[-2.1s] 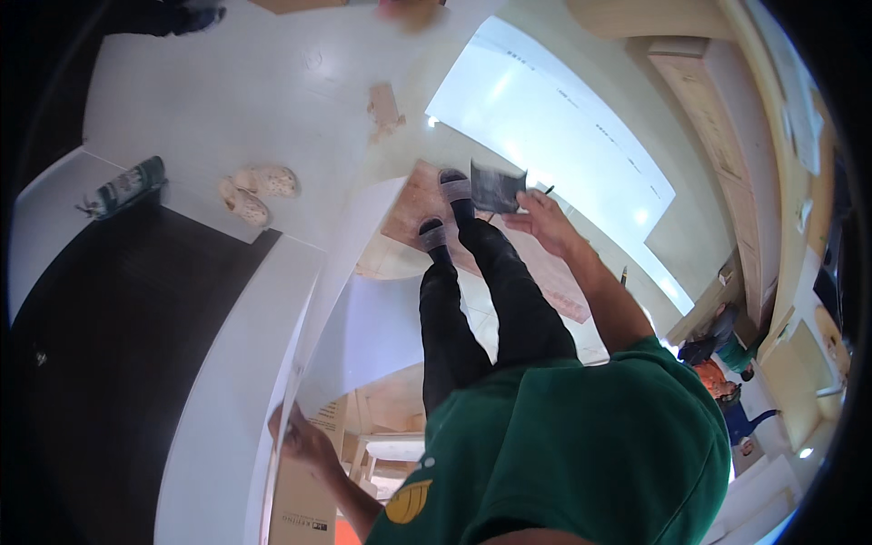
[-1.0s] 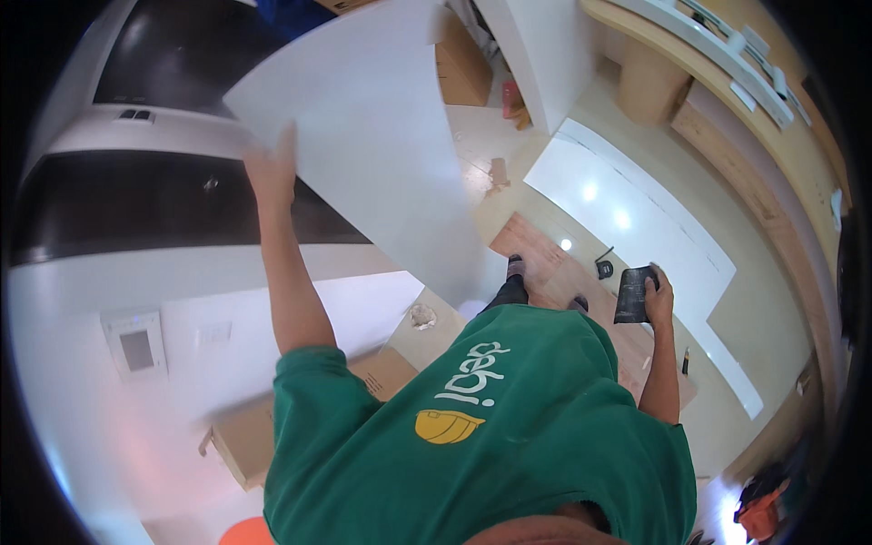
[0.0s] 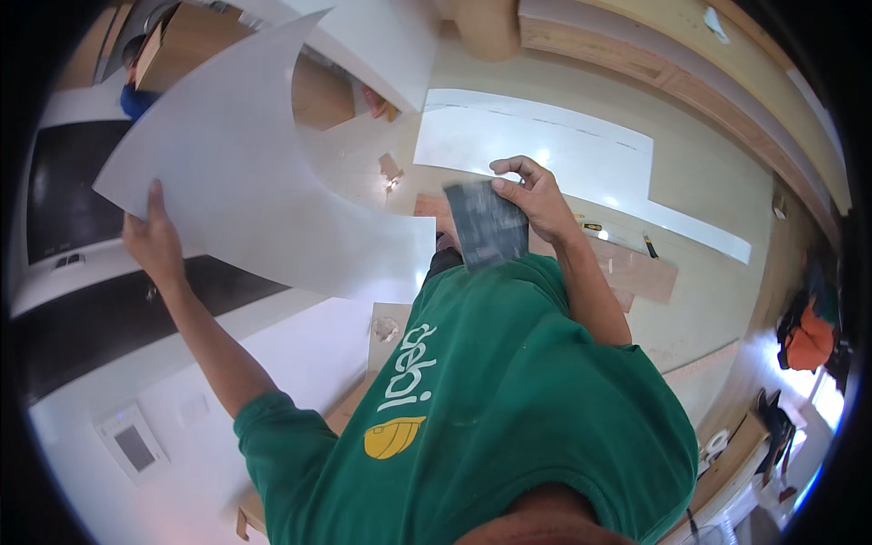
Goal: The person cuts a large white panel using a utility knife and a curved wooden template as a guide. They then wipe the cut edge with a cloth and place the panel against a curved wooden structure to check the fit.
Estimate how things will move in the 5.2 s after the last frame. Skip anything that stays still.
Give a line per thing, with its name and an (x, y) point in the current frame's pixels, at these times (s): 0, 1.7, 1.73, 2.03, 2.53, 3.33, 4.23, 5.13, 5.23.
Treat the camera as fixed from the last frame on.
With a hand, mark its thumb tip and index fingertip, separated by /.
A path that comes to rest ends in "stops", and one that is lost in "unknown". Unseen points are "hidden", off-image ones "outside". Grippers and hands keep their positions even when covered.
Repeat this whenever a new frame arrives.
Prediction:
white laminate panel: (259, 191) (375, 177) (383, 176) (475, 214) (709, 404) (765, 417) (788, 421) hidden hidden
dark sandpaper piece: (486, 222) (521, 310) (523, 308) (563, 343) (786, 427) (823, 397) (807, 433) hidden hidden
left hand: (152, 185)/(144, 184) (302, 141)/(298, 131) (307, 140)/(303, 129) (409, 127)/(401, 107) (738, 388)/(741, 364) (797, 388)/(798, 370) (803, 398)/(807, 401) unknown
right hand: (495, 182)/(494, 174) (506, 323)/(518, 308) (511, 322)/(527, 310) (562, 353)/(567, 352) (765, 434)/(789, 439) unknown

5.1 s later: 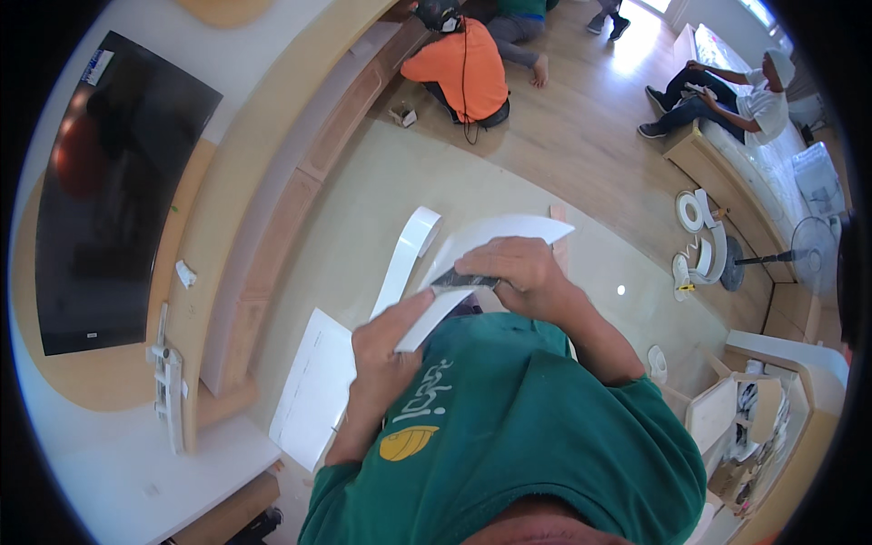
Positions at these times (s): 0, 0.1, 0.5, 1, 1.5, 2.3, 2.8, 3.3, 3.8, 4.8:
white laminate panel: (456, 259) (459, 236) (518, 158) (546, 122) (513, 163) (533, 136) (539, 147) (530, 152) (541, 162) (584, 115)
dark sandpaper piece: (463, 278) (466, 248) (459, 164) (497, 119) (521, 98) (515, 76) (513, 85) (529, 91) (531, 90) hidden
left hand: (428, 314)/(428, 293) (431, 281)/(433, 263) (459, 197)/(457, 189) (490, 160)/(483, 150) (480, 154)/(473, 153) (502, 130)/(494, 139) (498, 124)/(487, 133) (508, 153)/(502, 147) (507, 141)/(505, 146) (540, 148)/(541, 135)
right hand: (488, 282)/(469, 270) (492, 251)/(470, 238) (492, 169)/(466, 145) (523, 123)/(504, 109) (546, 106)/(531, 91) (536, 93)/(523, 73) (532, 93)/(520, 74) (550, 106)/(539, 90) (552, 103)/(536, 87) (592, 121)/(572, 82)

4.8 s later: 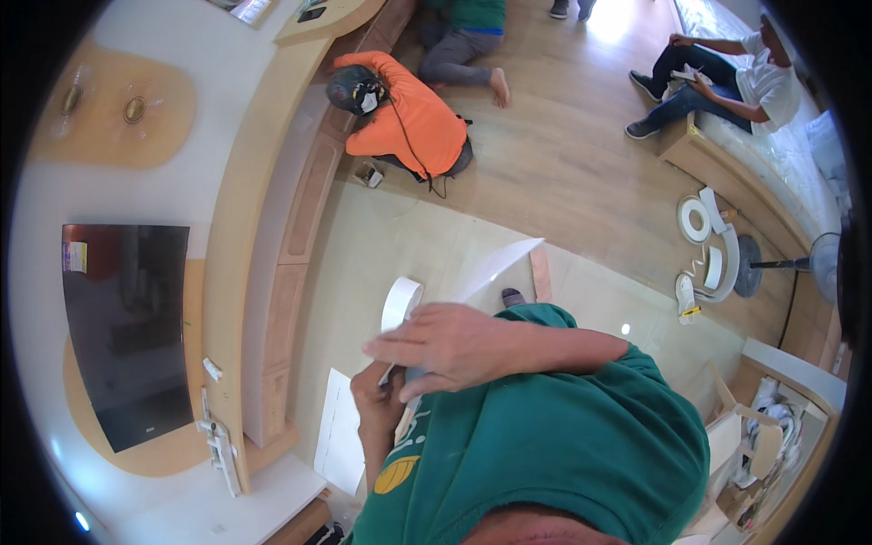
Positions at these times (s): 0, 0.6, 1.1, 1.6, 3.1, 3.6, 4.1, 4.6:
white laminate panel: (470, 282) (393, 267) (361, 228) (346, 199) (294, 97) (321, 83) (321, 101) (301, 112)
left hand: (401, 367)/(399, 354) (319, 339)/(318, 328) (273, 273)/(269, 270) (249, 246)/(242, 245) (237, 186)/(230, 199) (404, 245)/(431, 247) (339, 253)/(342, 242) (288, 290)/(285, 279)
right hand: (419, 382)/(389, 342) (509, 209)/(499, 198) (413, 204)/(408, 188) (395, 192)/(388, 193) (332, 88)/(335, 84) outside/(297, 2) outside outside

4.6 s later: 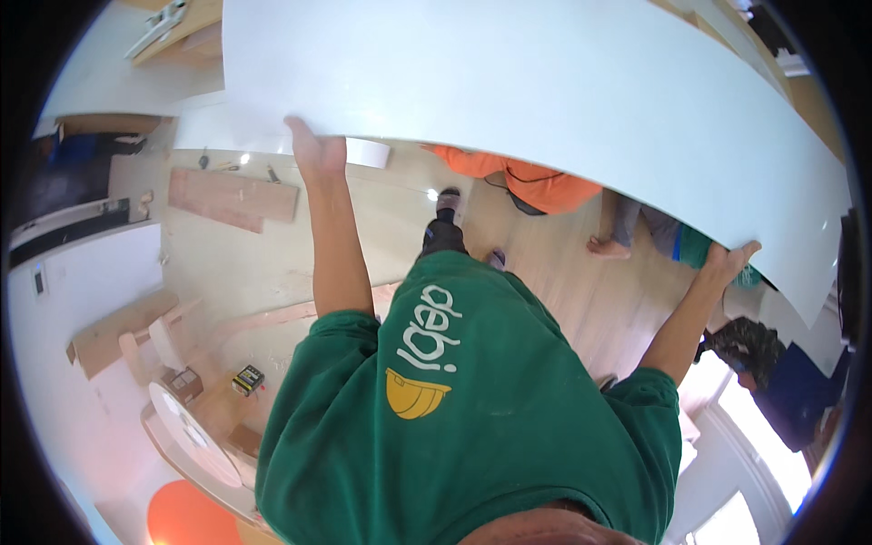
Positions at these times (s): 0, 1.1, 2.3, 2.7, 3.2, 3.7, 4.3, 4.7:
white laminate panel: (545, 89) (429, 86) (378, 242) (271, 248) (201, 214) (246, 206) (255, 212) (242, 210)
left hand: (286, 120)/(307, 97) (241, 225)/(248, 194) (309, 384)/(310, 382) (256, 372)/(261, 368) (174, 324)/(181, 321) (207, 278)/(215, 273) (221, 265)/(230, 263) (205, 258)/(213, 256)
right hand: (758, 245)/(750, 218) (722, 217)/(711, 188) (430, 116)/(442, 118) (322, 112)/(339, 116) (250, 110)/(264, 115) (300, 157)/(310, 156) (231, 167)/(233, 164) (240, 170)/(243, 163)

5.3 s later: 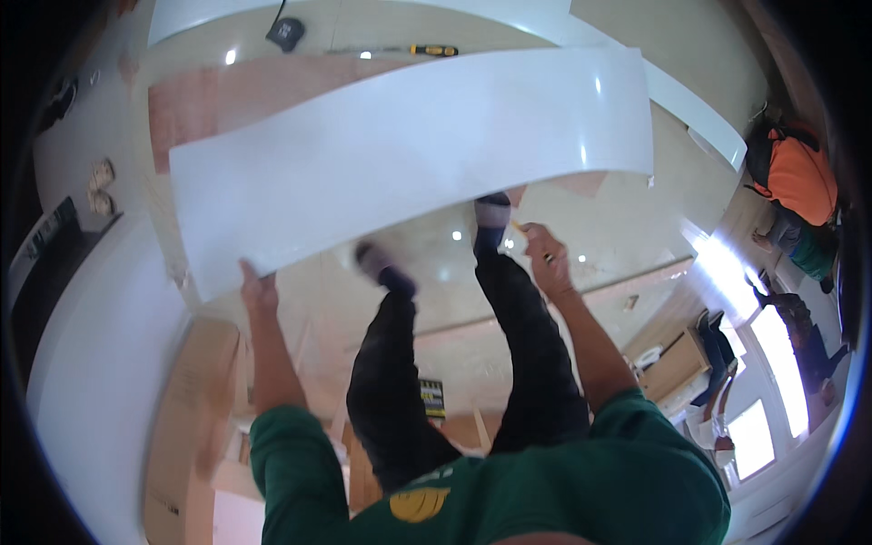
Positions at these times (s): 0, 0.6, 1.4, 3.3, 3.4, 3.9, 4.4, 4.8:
white laminate panel: (416, 143) (362, 115) (346, 115) (351, 114) (351, 113) (351, 108) (370, 135) (330, 143)
yellow pencil: (525, 232) (413, 107) (391, 72) (385, 66) (395, 77) (402, 142) (306, 128) (248, 110)
left hand: (239, 258)/(250, 250) (195, 190)/(203, 188) (211, 178)/(218, 181) (216, 179)/(222, 181) (216, 180)/(222, 182) (247, 169)/(253, 168) (288, 152)/(293, 153) (289, 146)/(294, 151)
right hand: (533, 230)/(529, 231) (412, 103)/(415, 86) (381, 58)/(385, 58) (389, 62)/(393, 59) (402, 80)/(408, 80) (412, 139)/(413, 117) (319, 120)/(308, 114) (243, 107)/(243, 104)

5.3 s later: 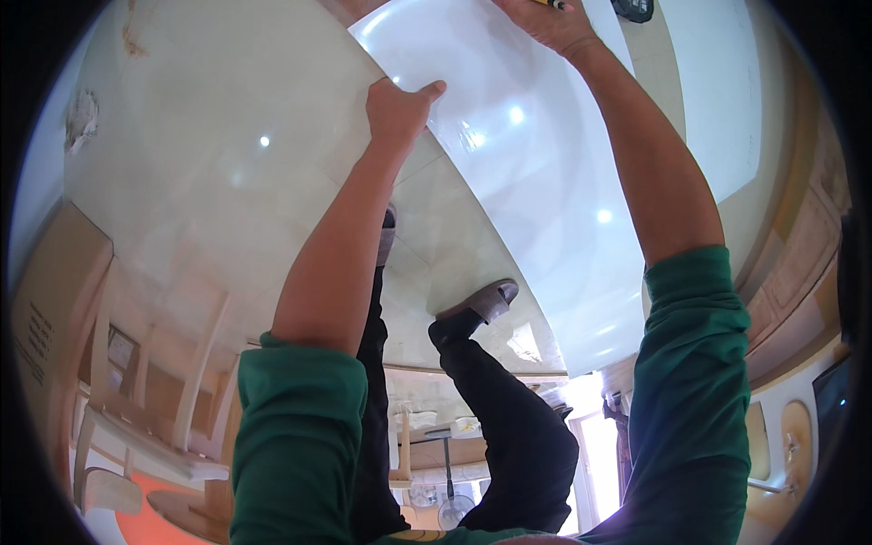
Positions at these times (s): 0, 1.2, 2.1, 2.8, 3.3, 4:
white laminate panel: (545, 170) (550, 167) (546, 198) (547, 200) (682, 419) outside
yellow pencil: (552, 4) hidden (548, 351) (494, 375) (450, 445) (414, 495)
left hand: (445, 85)/(426, 92) (444, 84)/(421, 92) (410, 80)/(392, 72) (378, 46)/(375, 47) (680, 517)/(688, 480) outside
right hand: outside outside (527, 330)/(516, 332) (494, 363)/(484, 361) (448, 500)/(451, 496) (416, 496)/(406, 494)

